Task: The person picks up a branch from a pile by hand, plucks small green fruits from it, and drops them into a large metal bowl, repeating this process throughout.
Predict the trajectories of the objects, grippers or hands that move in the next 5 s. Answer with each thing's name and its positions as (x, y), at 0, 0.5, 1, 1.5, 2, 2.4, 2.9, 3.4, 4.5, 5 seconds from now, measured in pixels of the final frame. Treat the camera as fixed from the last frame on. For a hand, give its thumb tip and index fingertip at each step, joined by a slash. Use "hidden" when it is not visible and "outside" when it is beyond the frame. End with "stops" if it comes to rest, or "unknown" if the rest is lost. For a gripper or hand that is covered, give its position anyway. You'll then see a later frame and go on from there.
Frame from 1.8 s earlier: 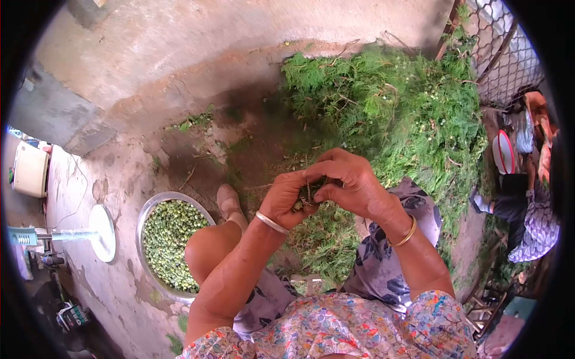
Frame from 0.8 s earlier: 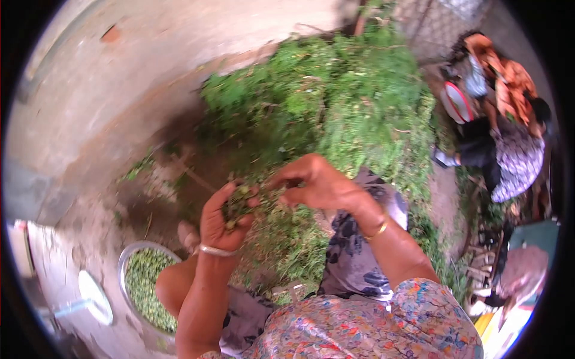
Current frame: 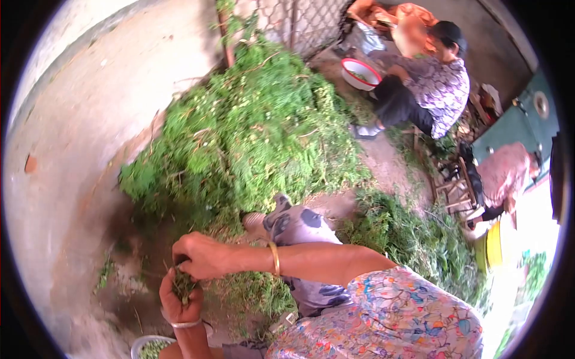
left hand: (170, 268)/(176, 263) (172, 271)/(179, 266) (162, 266)/(176, 263) (164, 264)/(177, 261) (165, 264)/(185, 262) (166, 267)/(182, 267) (173, 271)/(183, 271) (157, 266)/(174, 266) (175, 270)/(181, 271) (170, 265)/(183, 261)
right hand: (186, 268)/(184, 264) (186, 271)/(179, 267) (173, 247)/(175, 247) (169, 236)/(171, 241) (182, 271)/(178, 267) (179, 265)/(175, 259) (176, 265)/(178, 258) (169, 243)/(177, 253) (175, 229)/(177, 230) (182, 269)/(182, 269)

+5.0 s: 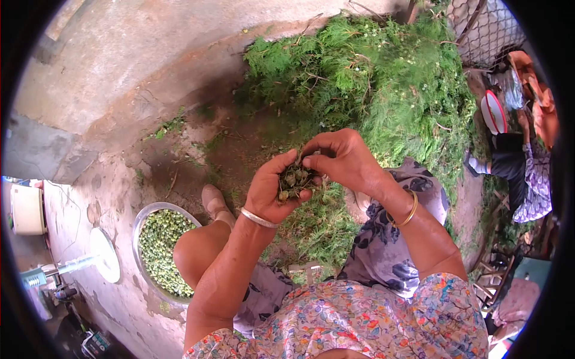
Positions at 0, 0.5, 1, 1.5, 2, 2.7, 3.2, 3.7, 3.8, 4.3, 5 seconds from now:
handful of small green fruits: hidden hidden hidden hidden (339, 156) (337, 154) (336, 153) (328, 170) (336, 163) (328, 154) (341, 156)
left hand: (291, 148)/(307, 154) (293, 156)/(307, 160) (298, 157)/(307, 159) (297, 155)/(309, 160) (278, 138)/(311, 159) (272, 138)/(300, 152) (289, 146)/(307, 155) (301, 160)/(305, 162) (289, 154)/(295, 159) (272, 147)/(286, 159) (272, 141)/(306, 150)
right hand: (308, 161)/(306, 160) (332, 147)/(334, 151) (315, 165)/(316, 166) (313, 155)/(311, 155) (322, 142)/(317, 148) (319, 151)/(311, 147) (328, 140)/(311, 138) (313, 160)/(303, 157) (316, 150)/(306, 152) (307, 160)/(303, 161) (321, 147)/(318, 150)

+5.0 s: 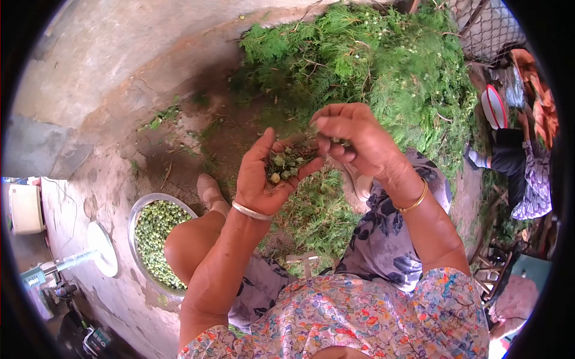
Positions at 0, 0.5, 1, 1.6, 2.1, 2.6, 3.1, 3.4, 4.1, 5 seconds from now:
bunch of cypress sprigs with green fruits: (285, 164) (279, 160) (288, 166) (279, 161) (272, 156) (275, 157) (276, 159) (278, 159) (274, 158) (289, 172)
handful of small green fruits: (341, 143) hidden hidden (332, 127) (327, 144) (323, 159) (335, 144) (342, 135) (332, 133) (322, 139)
left hand: (268, 126)/(304, 136) (259, 129)/(288, 134) (282, 134)/(300, 140) (263, 126)/(292, 131) (250, 123)/(286, 124) (255, 125)/(292, 123) (255, 128)/(285, 130) (255, 127)/(288, 128) (254, 125)/(286, 129) (286, 146)/(299, 147)
right hand: (320, 133)/(316, 136) (306, 156)/(303, 151) (308, 141)/(300, 140) (324, 107)/(320, 118) (315, 121)/(313, 122) (302, 147)/(305, 153) (313, 124)/(311, 133) (322, 126)/(321, 119) (325, 112)/(316, 123) (304, 148)/(299, 142)

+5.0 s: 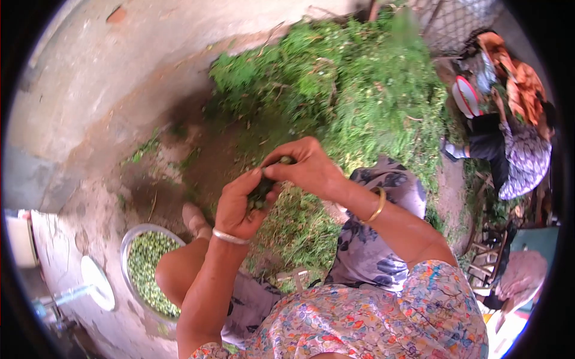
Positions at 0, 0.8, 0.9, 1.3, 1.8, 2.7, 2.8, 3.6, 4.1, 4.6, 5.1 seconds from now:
bunch of cypress sprigs with green fruits: (260, 194) (288, 247) (290, 254) (299, 280) (271, 302) (267, 308) (274, 309) (276, 284) (274, 289) (268, 294) (284, 305)
handful of small green fruits: (286, 161) (314, 217) (318, 224) (332, 253) (341, 309) (301, 306) (301, 303) (296, 310) (177, 339) hidden hidden
left hand: (254, 171)/(267, 170) (285, 220)/(289, 214) (290, 231)/(293, 222) (300, 258)/(300, 260) (244, 286)/(275, 285) (236, 297)/(264, 292) (242, 299)/(267, 295) (257, 276)/(268, 273) (257, 276)/(264, 270) (249, 284)/(254, 279) (240, 298)/(287, 281)
right hand: (270, 170)/(265, 166) (316, 225)/(306, 221) (324, 239)/(317, 227) (320, 256)/(317, 247) (339, 300)/(331, 298) (287, 311)/(281, 302) (286, 305)/(282, 298) (284, 308)/(283, 303) (157, 334)/(156, 318) (232, 305)/(221, 303) (306, 296)/(302, 287)

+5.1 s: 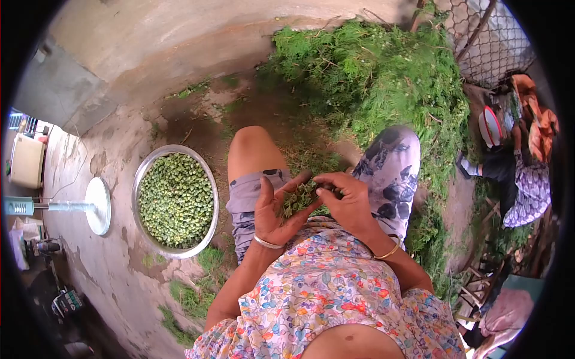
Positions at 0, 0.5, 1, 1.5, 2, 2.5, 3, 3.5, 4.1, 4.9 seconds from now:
bunch of cypress sprigs with green fruits: (298, 198) (300, 197) (304, 197) (305, 198) (301, 199) (314, 200) (314, 206) (307, 200) (305, 201) (314, 204)
handful of small green fruits: hidden (336, 193) (337, 191) (337, 189) (328, 202) (336, 196) (339, 193) (343, 189) (329, 197) (334, 195)
left hand: (261, 177)/(308, 175) (270, 177)/(309, 178) (273, 174)/(312, 176) (277, 175)/(314, 179) (273, 173)/(314, 174) (307, 189)/(314, 187) (312, 189)/(314, 194) (290, 174)/(321, 184) (287, 173)/(323, 181) (315, 192)/(315, 188)
right hand: (322, 190)/(319, 180) (337, 179)/(326, 177) (333, 186)/(325, 183) (343, 182)/(333, 185) (317, 205)/(318, 197) (326, 197)/(330, 189) (326, 202)/(328, 197) (341, 184)/(338, 180) (314, 200)/(312, 195) (332, 199)/(327, 195)

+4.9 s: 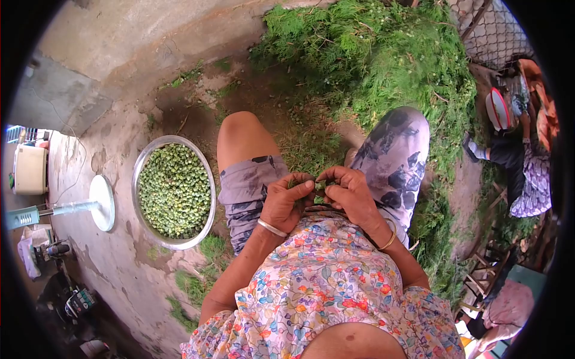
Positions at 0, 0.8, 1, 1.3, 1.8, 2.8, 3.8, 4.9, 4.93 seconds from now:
bunch of cypress sprigs with green fruits: (308, 194) (304, 195) (300, 187) (304, 193) (309, 194) (301, 183) stops
handful of small green fruits: (329, 185) (330, 185) (329, 189) (329, 188) (329, 189) (342, 187) (340, 183) (340, 189) (339, 191)
left hand: (308, 182)/(309, 176) (308, 181)/(310, 178) (316, 184)/(314, 182) (309, 179)/(311, 183) (312, 185)/(314, 190) (274, 160)/(311, 166) (274, 160)/(317, 165) stops
right hand: (327, 189)/(322, 184) (318, 190)/(319, 177) (318, 196)/(319, 180) (317, 195)/(319, 179) (320, 194)/(323, 179) (348, 171)/(340, 171) (325, 184)/(325, 178) (339, 181)/(331, 177) (332, 185)/(325, 181)

